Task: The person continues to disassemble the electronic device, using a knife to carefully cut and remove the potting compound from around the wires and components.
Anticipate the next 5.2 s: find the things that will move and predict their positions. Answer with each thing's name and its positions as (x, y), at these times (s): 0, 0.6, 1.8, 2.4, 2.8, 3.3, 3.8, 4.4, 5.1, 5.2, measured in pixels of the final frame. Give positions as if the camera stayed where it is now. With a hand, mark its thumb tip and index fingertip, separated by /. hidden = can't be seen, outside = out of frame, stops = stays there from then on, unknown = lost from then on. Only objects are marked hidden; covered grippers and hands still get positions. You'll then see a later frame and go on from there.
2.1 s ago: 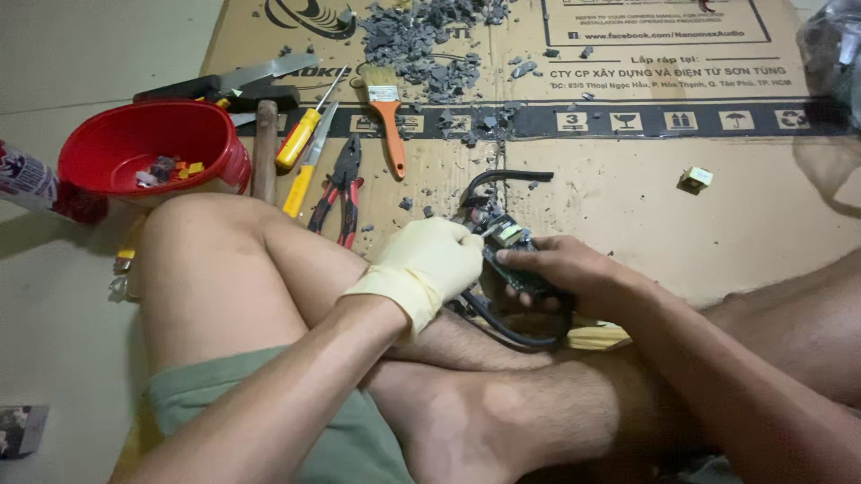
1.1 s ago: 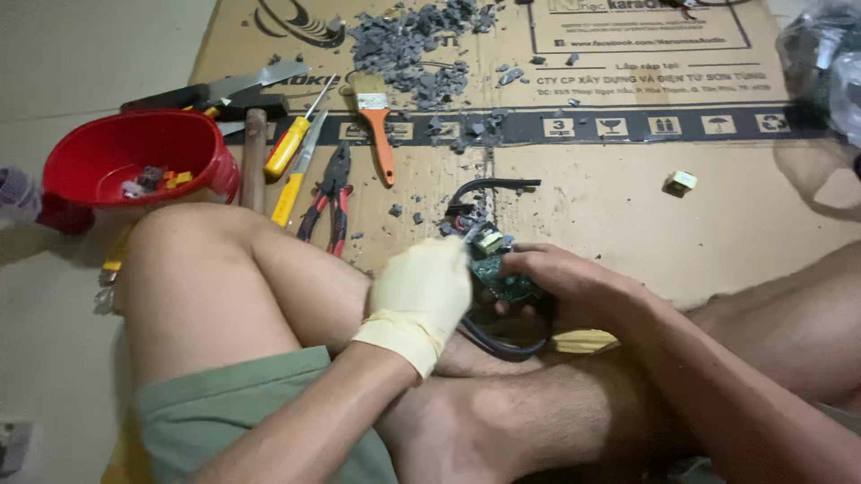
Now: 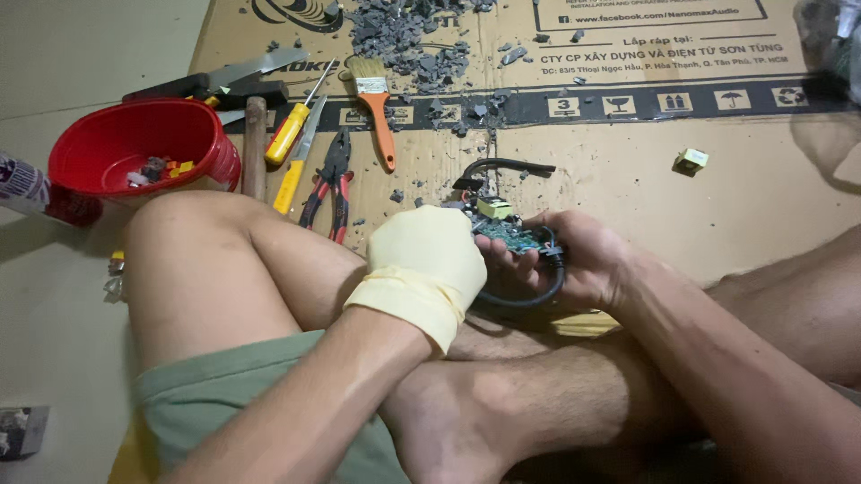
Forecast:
green circuit board with black cables: (503, 226) (501, 231) (504, 233) (503, 240) (506, 238) (517, 253) (504, 246) (501, 242) (505, 250) (504, 248)
amber-handled screwdriver with taped shaft: (474, 240) (472, 236) (458, 227) (462, 229) (469, 224) hidden hidden (452, 229) (465, 243) (467, 246)
left hand: (469, 249)/(461, 256) (468, 247)/(465, 261) (446, 209)/(437, 223) (439, 245)/(441, 246) (458, 224)/(459, 232) (495, 226)/(493, 233) (460, 240)/(450, 248) (453, 240)/(455, 249) (467, 240)/(465, 246) (477, 249)/(470, 252)
right hand: (517, 233)/(490, 242) (512, 233)/(497, 245) (521, 248)/(511, 258) (516, 245)/(508, 265) (524, 237)/(520, 257) (513, 244)/(512, 263) (503, 247)/(506, 251) (515, 246)/(517, 262) (511, 244)/(518, 252) (512, 247)/(519, 252)

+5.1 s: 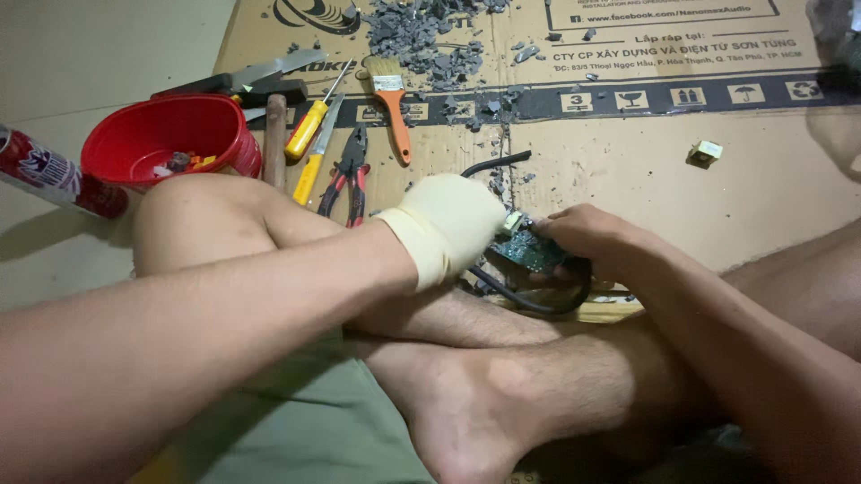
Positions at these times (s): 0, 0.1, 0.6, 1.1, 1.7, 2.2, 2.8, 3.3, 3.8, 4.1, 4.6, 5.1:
green circuit board with black cables: (519, 239) (518, 237) (524, 240) (521, 228) (518, 228) (524, 232) (520, 232) (537, 200) (528, 216) (517, 229) (520, 233) (491, 210)
amber-handled screwdriver with taped shaft: (481, 229) (483, 231) (492, 242) (482, 237) hidden hidden (480, 235) (474, 211) (492, 203) (485, 205) (463, 242) (413, 195)
left hand: (483, 225)/(481, 232) (492, 234)/(485, 238) (487, 247)/(492, 255) (481, 243)/(477, 250) (476, 210)/(458, 206) (495, 212)/(490, 209) (476, 237)/(470, 249) (471, 217)/(477, 221) (487, 203)/(497, 206) (480, 209)/(487, 215) (457, 244)/(462, 268) (425, 172)/(422, 184)
right hand: (526, 232)/(532, 241) (527, 234)/(533, 241) (524, 235)/(531, 243) (537, 234)/(534, 255) (535, 234)/(536, 253) (532, 233)/(535, 257) (534, 224)/(521, 248) (530, 198)/(539, 207) (501, 211)/(494, 223) (491, 225)/(487, 248) (525, 210)/(526, 185) (516, 211)/(494, 206)

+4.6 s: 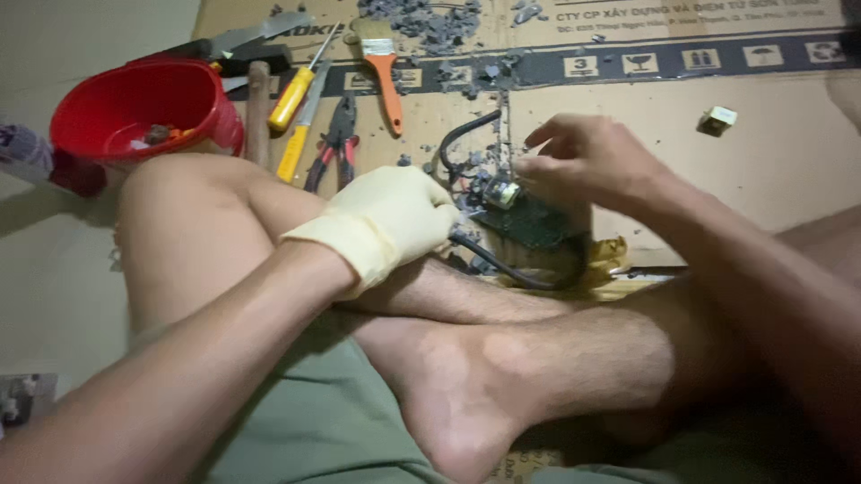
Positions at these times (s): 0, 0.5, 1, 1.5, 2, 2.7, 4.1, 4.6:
green circuit board with black cables: (517, 210) (487, 186) (501, 161) (516, 162) (510, 165) (506, 173) stops
amber-handled screwdriver with taped shaft: (455, 219) (402, 169) (445, 191) (470, 184) (471, 187) (457, 202) hidden (458, 204)
left hand: (448, 220)/(455, 246) (414, 144)/(412, 158) (433, 183)/(444, 191) (467, 201)/(478, 205) (461, 192)/(475, 205) (460, 198)/(459, 206) (475, 208)/(473, 222) (463, 211)/(467, 217)
right hand: (522, 184)/(524, 158) (513, 186)/(490, 182) (470, 195)/(518, 163) (517, 204)/(538, 173) (509, 196)/(520, 173) (518, 206)/(517, 181) (515, 197)/(523, 173) (523, 206)/(525, 181)

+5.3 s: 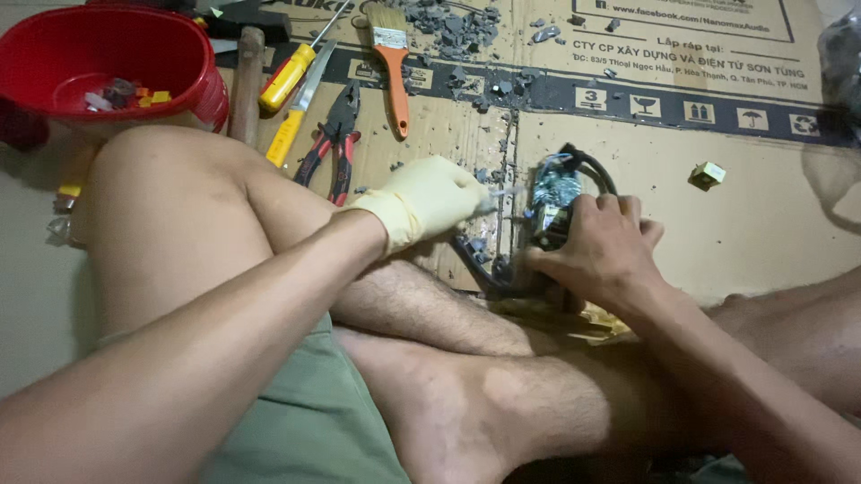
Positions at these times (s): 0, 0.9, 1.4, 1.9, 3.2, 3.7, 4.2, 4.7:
green circuit board with black cables: (553, 204) (531, 185) (520, 194) (519, 189) (526, 177) (526, 186) stops
amber-handled screwdriver with taped shaft: (484, 202) (497, 230) (490, 229) hidden hidden hidden (499, 211) (496, 214)
left hand: (477, 201)/(489, 224) (488, 230)/(487, 263) (475, 241)/(461, 248) (475, 233)/(465, 240) (521, 249)/(523, 258) (463, 238)/(467, 244) (485, 226)/(475, 233) (514, 239)/(519, 252)
right hand: (527, 261)/(574, 229) (548, 236)/(551, 177) (526, 231)/(525, 191) (518, 228)/(524, 194) (524, 227)/(524, 189) (520, 229)/(530, 190) (520, 227)/(530, 191) (528, 231)/(524, 192)

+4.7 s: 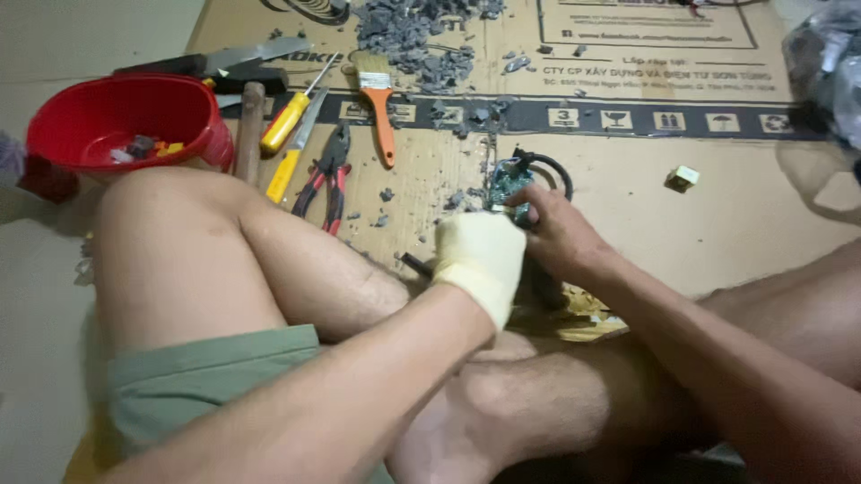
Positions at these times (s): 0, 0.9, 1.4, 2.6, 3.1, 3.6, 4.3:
left hand: (494, 248)/(501, 261) (475, 242)/(463, 255) (499, 239)/(502, 246) (456, 230)/(450, 242) (470, 248)/(468, 253) (463, 255)/(454, 254) (465, 221)/(469, 237)
right hand: (511, 241)/(503, 204) (505, 238)/(508, 207) (496, 243)/(499, 209) (505, 237)/(511, 207) (505, 242)/(505, 211) (501, 241)/(501, 213) (509, 238)/(526, 211)

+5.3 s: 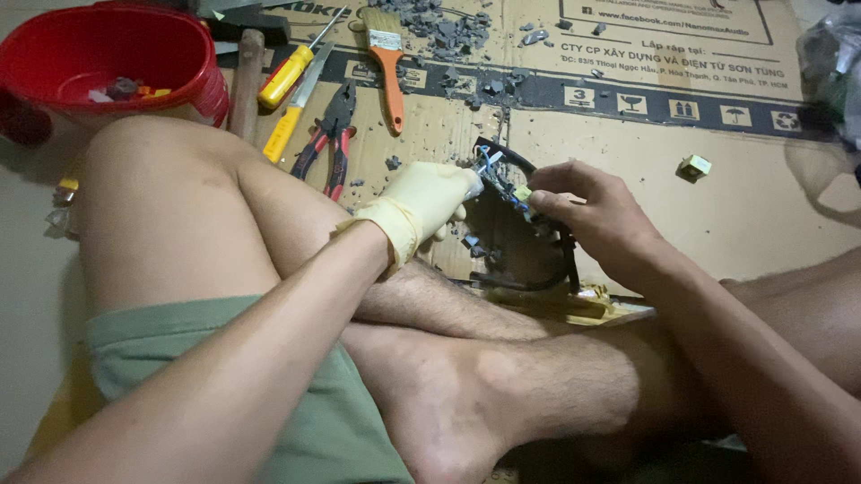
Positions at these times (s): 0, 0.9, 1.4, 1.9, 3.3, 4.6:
green circuit board with black cables: (513, 192) (515, 198) (529, 173) (519, 193) (539, 164) (535, 170)
amber-handled screwdriver with taped shaft: (470, 186) (471, 187) (470, 184) (426, 114) (392, 147) (392, 147)
hammer with wooden handle: (248, 75) (248, 75) (248, 75) (248, 75) (248, 75) (275, 41)
left hand: (478, 187)/(477, 191) (473, 187)/(475, 192) (469, 187)/(475, 213) (455, 208)/(419, 113) (543, 196)/(531, 218) (278, 110)/(252, 104)
right hand: (527, 201)/(532, 179) (528, 242)/(539, 200) (569, 197)/(560, 169) (576, 217)/(565, 181) (541, 162)/(545, 164) (540, 196)/(544, 190)

